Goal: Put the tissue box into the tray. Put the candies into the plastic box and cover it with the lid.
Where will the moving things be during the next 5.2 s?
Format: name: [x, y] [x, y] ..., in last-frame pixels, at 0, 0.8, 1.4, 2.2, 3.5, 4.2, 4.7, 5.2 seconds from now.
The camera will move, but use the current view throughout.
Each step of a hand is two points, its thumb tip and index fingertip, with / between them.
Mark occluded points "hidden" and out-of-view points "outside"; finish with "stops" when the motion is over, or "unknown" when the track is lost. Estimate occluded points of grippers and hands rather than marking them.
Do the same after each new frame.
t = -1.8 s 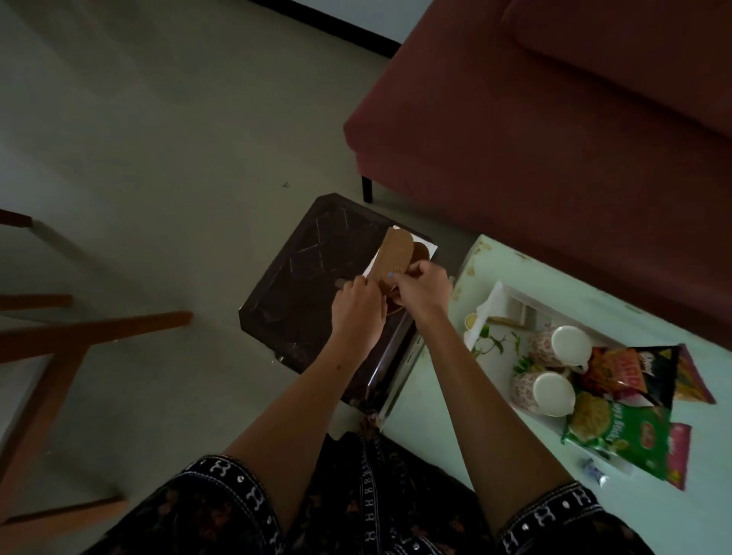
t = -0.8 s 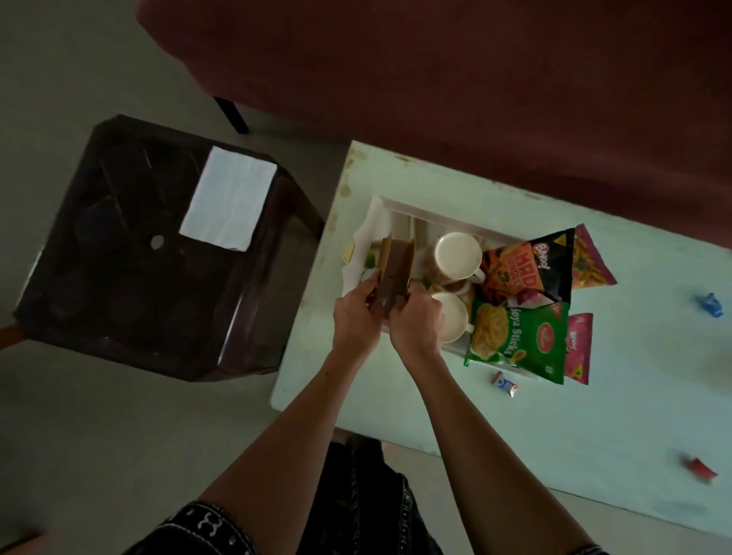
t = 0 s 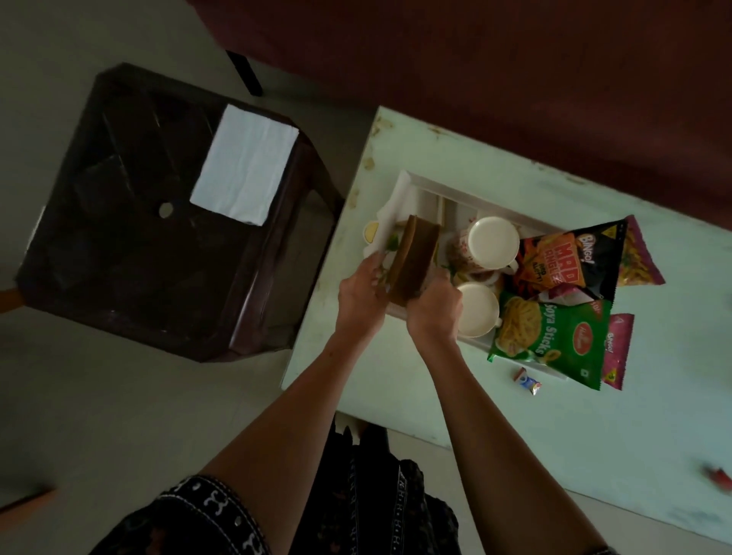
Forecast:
wooden tissue holder: [413, 259] [411, 259] [411, 259] [411, 259] [411, 259] [411, 259] [413, 263] [433, 273]
white folded tissues: [245, 165] [236, 157] [261, 172] [423, 248] [413, 266] [413, 266] [411, 265] [431, 275]
white tray with mugs and snacks: [492, 280] [492, 280] [492, 280] [492, 280] [492, 280] [494, 277] [485, 278] [507, 290]
left hand: [387, 275]/[381, 253] [215, 177]/[193, 164] [247, 204]/[239, 201] [401, 284]/[404, 273] [371, 328]/[369, 324] [369, 240]/[353, 240] [376, 252]/[368, 231] [397, 261]/[389, 241]
right hand: [422, 293]/[432, 276] [254, 189]/[284, 188] [267, 212]/[288, 204] [420, 299]/[425, 278] [468, 386]/[463, 402] [596, 329]/[579, 323] [583, 320]/[563, 321] [604, 341]/[585, 339]

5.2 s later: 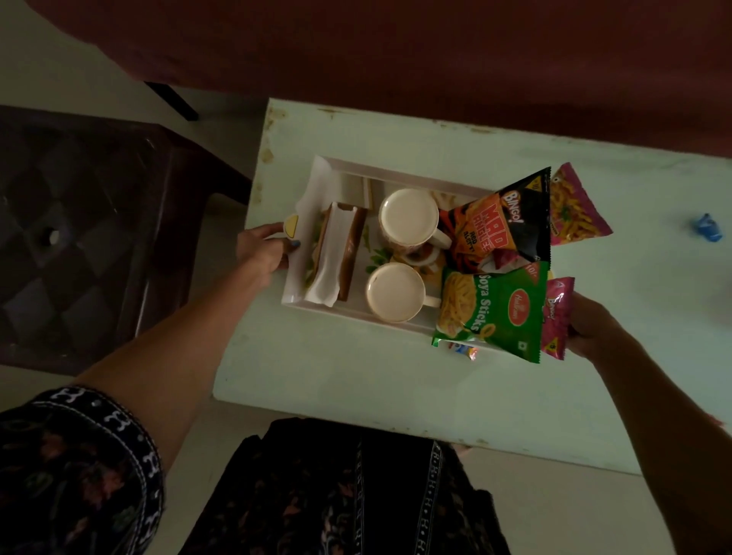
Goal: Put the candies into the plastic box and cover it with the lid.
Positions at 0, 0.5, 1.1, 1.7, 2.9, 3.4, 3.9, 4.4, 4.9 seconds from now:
wooden tissue holder: [340, 251] [435, 267] [470, 278] [483, 277] stops
white folded tissues: [332, 253] [431, 273] [464, 282] [471, 291] stops
white tray with mugs and snacks: [417, 254] [514, 267] [539, 278] [548, 282] stops
left hand: [299, 245]/[291, 227] [393, 266]/[378, 248] [422, 273]/[412, 255] [418, 269]/[396, 258] outside outside outside/[729, 363] outside/[712, 365] [730, 363]/[713, 365]
right hand: [538, 290]/[525, 292] [653, 299]/[630, 293] [671, 311]/[649, 302] [686, 325]/[675, 313] outside outside outside outside outside

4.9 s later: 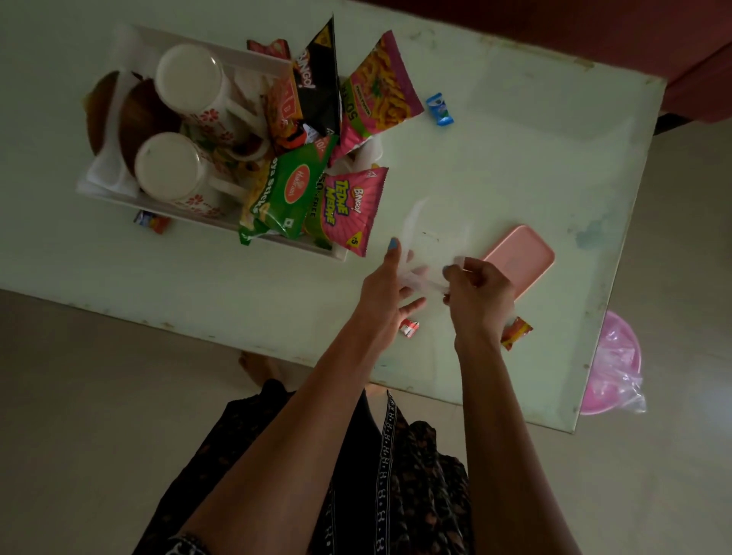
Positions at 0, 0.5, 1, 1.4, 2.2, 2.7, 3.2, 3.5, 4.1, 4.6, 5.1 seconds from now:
red wrapped candy: [408, 327] [402, 321] [411, 316] [413, 301] [418, 265] stops
orange and blue wrapped candy: [516, 332] [522, 325] [442, 331] [437, 253] [438, 241] stops
blue and orange wrapped candy: [152, 221] [152, 221] [152, 221] [152, 221] [162, 223] [359, 317] [423, 256] stops
blue wrapped candy: [439, 110] [439, 110] [439, 110] [439, 110] [439, 110] [439, 110] [439, 110] [439, 110] [438, 167] stops
red wrapped candy: [269, 48] [269, 48] [269, 48] [269, 48] [269, 48] [269, 48] [269, 48] [269, 48] hidden hidden outside
left hand: [397, 247]/[411, 260] [391, 318]/[392, 303] [416, 317]/[407, 308] [422, 260]/[418, 249] [167, 224]/[154, 220] [357, 318]/[358, 312] [414, 254]/[415, 251] [403, 281]/[409, 275] outside [273, 44]/[274, 31] outside
right hand: [450, 265]/[456, 259] [510, 319]/[526, 304] [441, 327]/[448, 323] [458, 273]/[448, 248] [443, 278]/[436, 258] [449, 289]/[439, 273] [470, 200]/[466, 193] [430, 142]/[430, 92] [446, 179]/[443, 178] stops

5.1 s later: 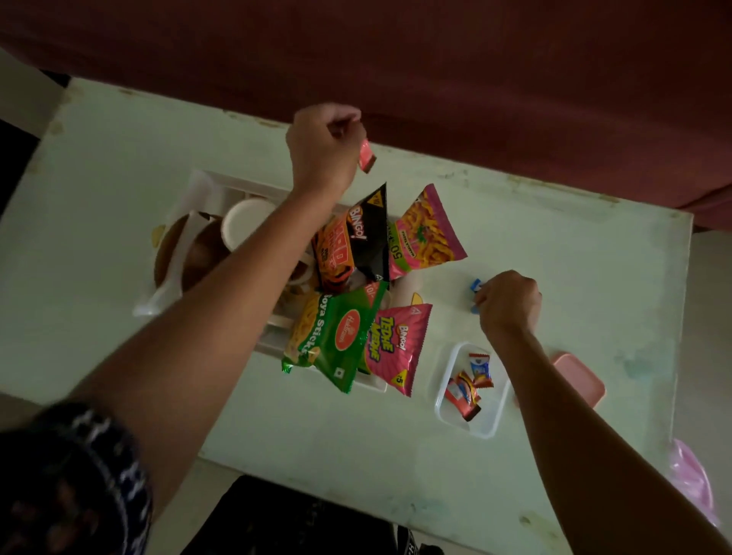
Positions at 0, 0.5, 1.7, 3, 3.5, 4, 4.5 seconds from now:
clear plastic box: [472, 389] [472, 389] [475, 395] [458, 429] [457, 426] [462, 426] [466, 321]
pink lid: [578, 381] [578, 381] [562, 416] [461, 433] [462, 429] [465, 430] [466, 321]
blue wrapped candy: [476, 289] [521, 355] [467, 376] hidden hidden hidden hidden
red wrapped candy: [366, 156] hidden [470, 408] hidden hidden hidden hidden
left hand: [355, 124]/[359, 116] [473, 371]/[481, 370] [439, 412]/[441, 387] [440, 468]/[445, 368] [433, 450]/[443, 366] [436, 457]/[432, 373] [378, 462]/[373, 429]
right hand: [484, 304]/[480, 297] [513, 364]/[513, 364] [518, 404]/[576, 389] [464, 469]/[489, 378] [466, 467]/[487, 377] [482, 444]/[487, 424] [487, 341]/[486, 326]

